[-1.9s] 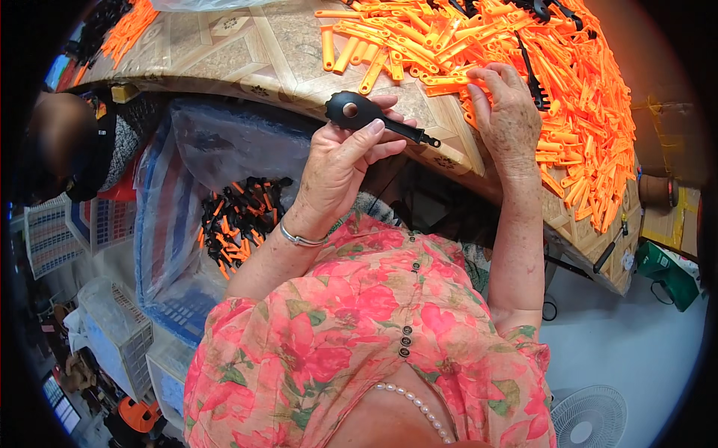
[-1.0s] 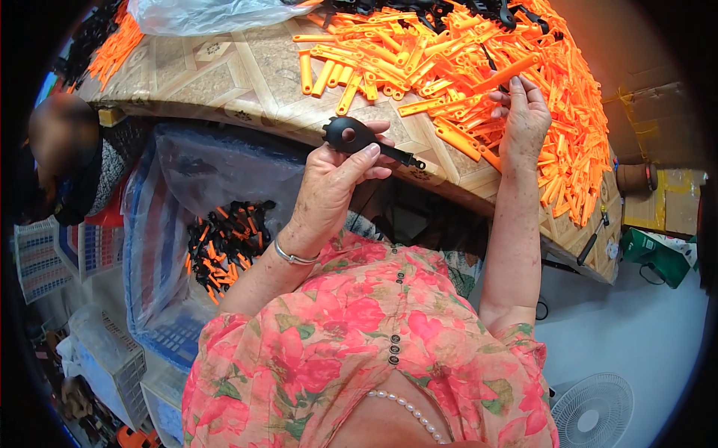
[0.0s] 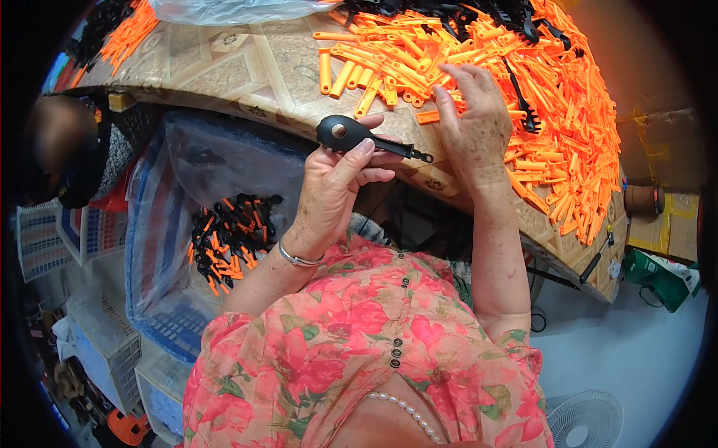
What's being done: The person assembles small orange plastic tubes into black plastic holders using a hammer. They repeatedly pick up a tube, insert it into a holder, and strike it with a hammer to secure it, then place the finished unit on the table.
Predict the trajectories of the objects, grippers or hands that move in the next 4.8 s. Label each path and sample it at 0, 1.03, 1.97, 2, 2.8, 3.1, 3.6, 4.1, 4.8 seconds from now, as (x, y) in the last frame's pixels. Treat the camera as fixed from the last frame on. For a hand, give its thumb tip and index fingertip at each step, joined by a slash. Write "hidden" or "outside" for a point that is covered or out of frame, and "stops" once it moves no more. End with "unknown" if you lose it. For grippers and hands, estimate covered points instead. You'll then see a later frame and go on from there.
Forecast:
black plastic pasta spoon head: (367, 138) (360, 140) (417, 143) (420, 145) (458, 172) (454, 171) (456, 179) (432, 230) (461, 240)
orange plastic handle half: hidden hidden (483, 187) (482, 189) (500, 228) (497, 228) (496, 235) (498, 257) (488, 252)
left hand: (367, 141)/(377, 120) (358, 145)/(370, 120) (422, 147)/(439, 133) (433, 152)/(447, 138) (479, 195)/(486, 194) (477, 197)/(484, 194) (481, 209)/(492, 208) (427, 134)/(471, 202) (459, 256)/(457, 233)
right hand: (440, 89)/(445, 68) (499, 66)/(509, 57) (456, 177)/(458, 183) (458, 180)/(458, 186) (489, 218)/(503, 212) (483, 218)/(499, 213) (483, 222)/(495, 219) (484, 255)/(489, 255) (472, 246)/(475, 238)

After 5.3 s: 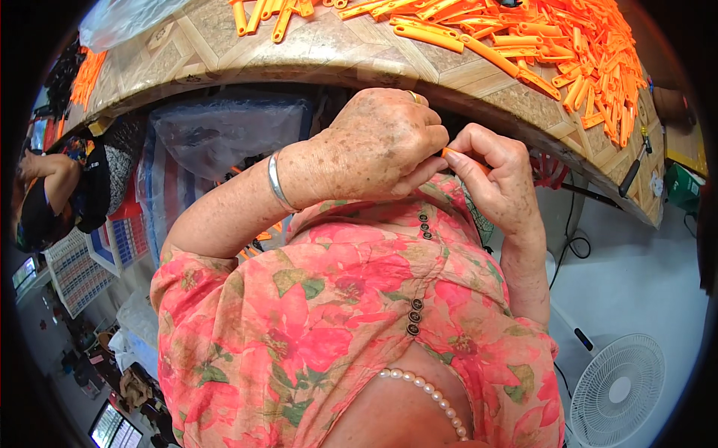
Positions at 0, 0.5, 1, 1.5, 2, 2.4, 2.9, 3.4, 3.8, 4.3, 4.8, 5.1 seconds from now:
black plastic pasta spoon head: (432, 140) (426, 141) (397, 163) (406, 131) (400, 128) (399, 125) (404, 135) (379, 153) (357, 144) (397, 173) (393, 185) hidden
orange plastic handle half: (460, 158) (474, 149) (471, 126) (446, 66) (431, 51) (432, 56) (443, 65) (437, 54) (411, 33) (474, 109) (474, 117) (468, 127)
orange plastic handle half: (490, 56) (490, 56) (490, 56) (494, 60) (487, 66) (499, 72) (506, 56) (540, 68) (536, 97) (509, 118) (473, 140) (463, 144)
left hand: (430, 160)/(428, 145) (437, 155)/(430, 137) (431, 146)/(451, 140) (425, 103)/(436, 90) (414, 91)/(423, 78) (415, 95)/(426, 79) (424, 95)/(443, 98) (399, 77)/(440, 82) (380, 71)/(431, 57) (446, 137)/(458, 139) (438, 143)/(449, 142) (443, 152)/(441, 143)
right hand: (449, 152)/(455, 155) (462, 146)/(458, 142) (488, 131)/(487, 109) (504, 77)/(514, 63) (495, 84)/(509, 84) (498, 79)/(501, 58) (507, 72)/(517, 61) (526, 78)/(532, 66) (566, 100)/(535, 70) (507, 117)/(501, 103) (471, 146)/(463, 130) (461, 152)/(453, 135)

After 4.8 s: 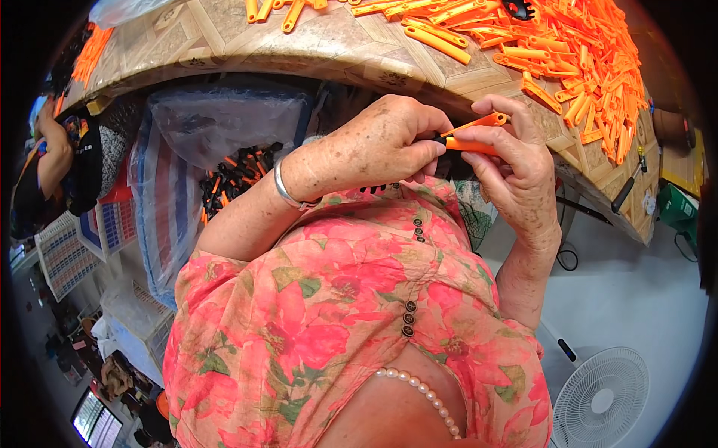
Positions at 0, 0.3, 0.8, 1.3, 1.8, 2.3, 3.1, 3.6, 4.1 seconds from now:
black plastic pasta spoon head: (390, 185) hidden hidden hidden hidden hidden (385, 176) (411, 154) (411, 150)
orange plastic handle half: (477, 124) (470, 133) (468, 139) (467, 148) (458, 150) (451, 154) (465, 150) (466, 95) (455, 83)
orange plastic handle half: (476, 147) (464, 149) (467, 151) (466, 155) (457, 157) (450, 158) (465, 147) (467, 94) (459, 82)
left hand: (439, 147)/(449, 147) (443, 156)/(442, 147) (438, 155)/(433, 141) (431, 165)/(435, 148) (421, 161)/(424, 148) (420, 158)/(429, 148) (420, 176)/(446, 161) (435, 138)/(447, 117) (434, 130)/(440, 109)
right hand: (471, 152)/(465, 135) (460, 158)/(455, 140) (454, 155)/(459, 126) (456, 159)/(460, 137) (447, 163)/(452, 142) (444, 163)/(452, 153) (468, 151)/(466, 128) (607, 184)/(624, 173) (619, 180)/(632, 183)

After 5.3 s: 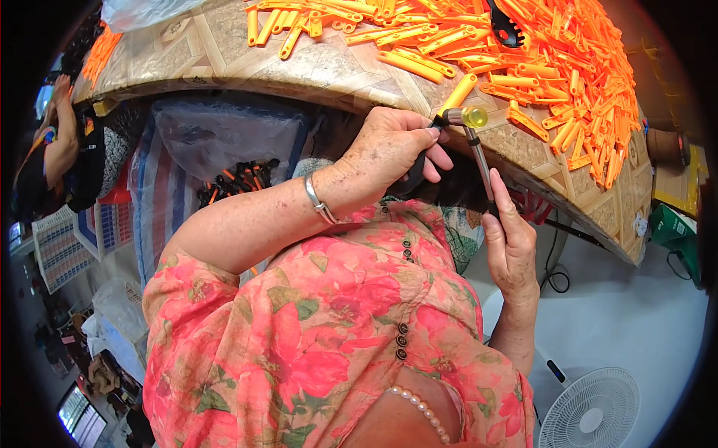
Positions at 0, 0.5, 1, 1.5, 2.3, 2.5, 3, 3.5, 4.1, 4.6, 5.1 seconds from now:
black plastic pasta spoon head: (500, 21) (500, 21) (500, 21) (500, 21) (500, 21) (500, 21) (484, 49) (454, 111) (461, 137) (460, 161) (454, 178)
small hammer with black grip: (485, 174) (494, 170) (483, 167) (518, 159) (615, 201) (624, 207) stops
orange plastic handle half: (527, 123) (527, 123) (527, 123) (527, 123) (527, 123) (527, 123) (527, 123) (527, 123) (534, 132) (490, 163) (486, 180)
left hand: (437, 130)/(445, 141) (436, 128)/(447, 141) (439, 131)/(449, 142) (432, 131)/(444, 137) (201, 191)/(186, 184) (301, 134)/(292, 95) (435, 91)/(452, 75) (447, 102)/(462, 110) (463, 133)/(476, 130) (458, 161)/(468, 161) (453, 175)/(454, 180)
right hand: (486, 217)/(493, 173) (494, 213)/(502, 166) (488, 207)/(490, 163) (515, 200)/(531, 160) (611, 185)/(630, 177) (534, 101)/(540, 82) (494, 108)/(499, 101) (517, 143)/(539, 119) (535, 143)/(534, 124) (496, 172)/(497, 151) (490, 189)/(491, 168)

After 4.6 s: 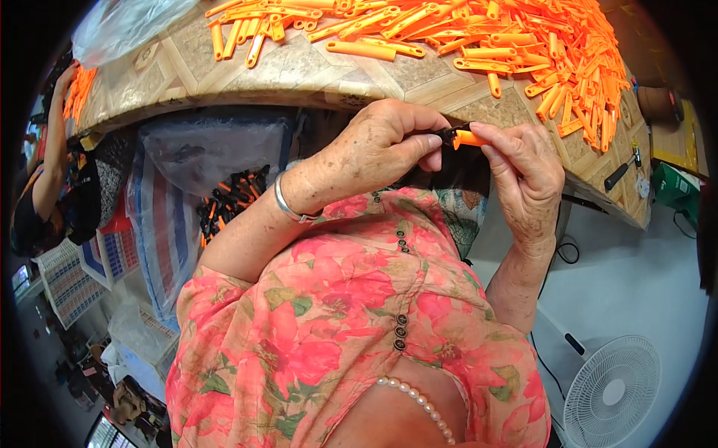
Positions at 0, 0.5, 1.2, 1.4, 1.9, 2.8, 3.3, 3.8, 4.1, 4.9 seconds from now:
black plastic pasta spoon head: (440, 141) (436, 160) (427, 169) (425, 169) (412, 167) hidden hidden (367, 193) (364, 184) (372, 167)
orange plastic handle half: (473, 139) (469, 158) (452, 165) (449, 164) (441, 170) (435, 177) (432, 181) (448, 173) (441, 151) (433, 118)
left hand: (440, 142)/(451, 140) (436, 157)/(439, 162) (422, 164)/(421, 163) (422, 165)/(420, 161) (430, 185)/(418, 160) (417, 189)/(404, 179) (409, 187)/(402, 175) (410, 188)/(433, 184) (406, 171)/(427, 168) unknown
right hand: (481, 147)/(478, 126) (477, 166)/(473, 144) (461, 171)/(455, 149) (458, 171)/(453, 151) (450, 176)/(447, 159) (436, 184)/(438, 183) (432, 187)/(441, 180) (450, 178)/(443, 159) (447, 159)/(435, 139) (492, 47)/(494, 32)

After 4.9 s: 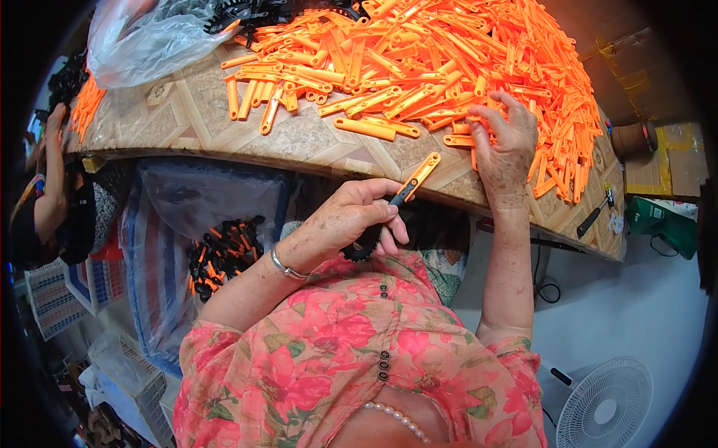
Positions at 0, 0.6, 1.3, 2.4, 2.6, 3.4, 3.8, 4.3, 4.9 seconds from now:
black plastic pasta spoon head: (371, 237) (373, 228) (388, 230) (382, 246) (381, 247) hidden hidden hidden hidden
orange plastic handle half: (424, 194) (419, 176) (438, 193) (442, 211) (439, 213) (445, 221) (447, 224) (440, 231) (432, 236)
orange plastic handle half: hidden (500, 171) (492, 180) (438, 225) (436, 225) (438, 229) (447, 230) (440, 237) (432, 239)
right hand: (478, 121)/(481, 107) (510, 168)/(507, 164) (494, 188)/(506, 181) (449, 230)/(443, 216) (443, 232)/(441, 215) (438, 236)/(439, 217) (440, 232)/(450, 205) (431, 241)/(434, 226) (424, 241)/(431, 236)

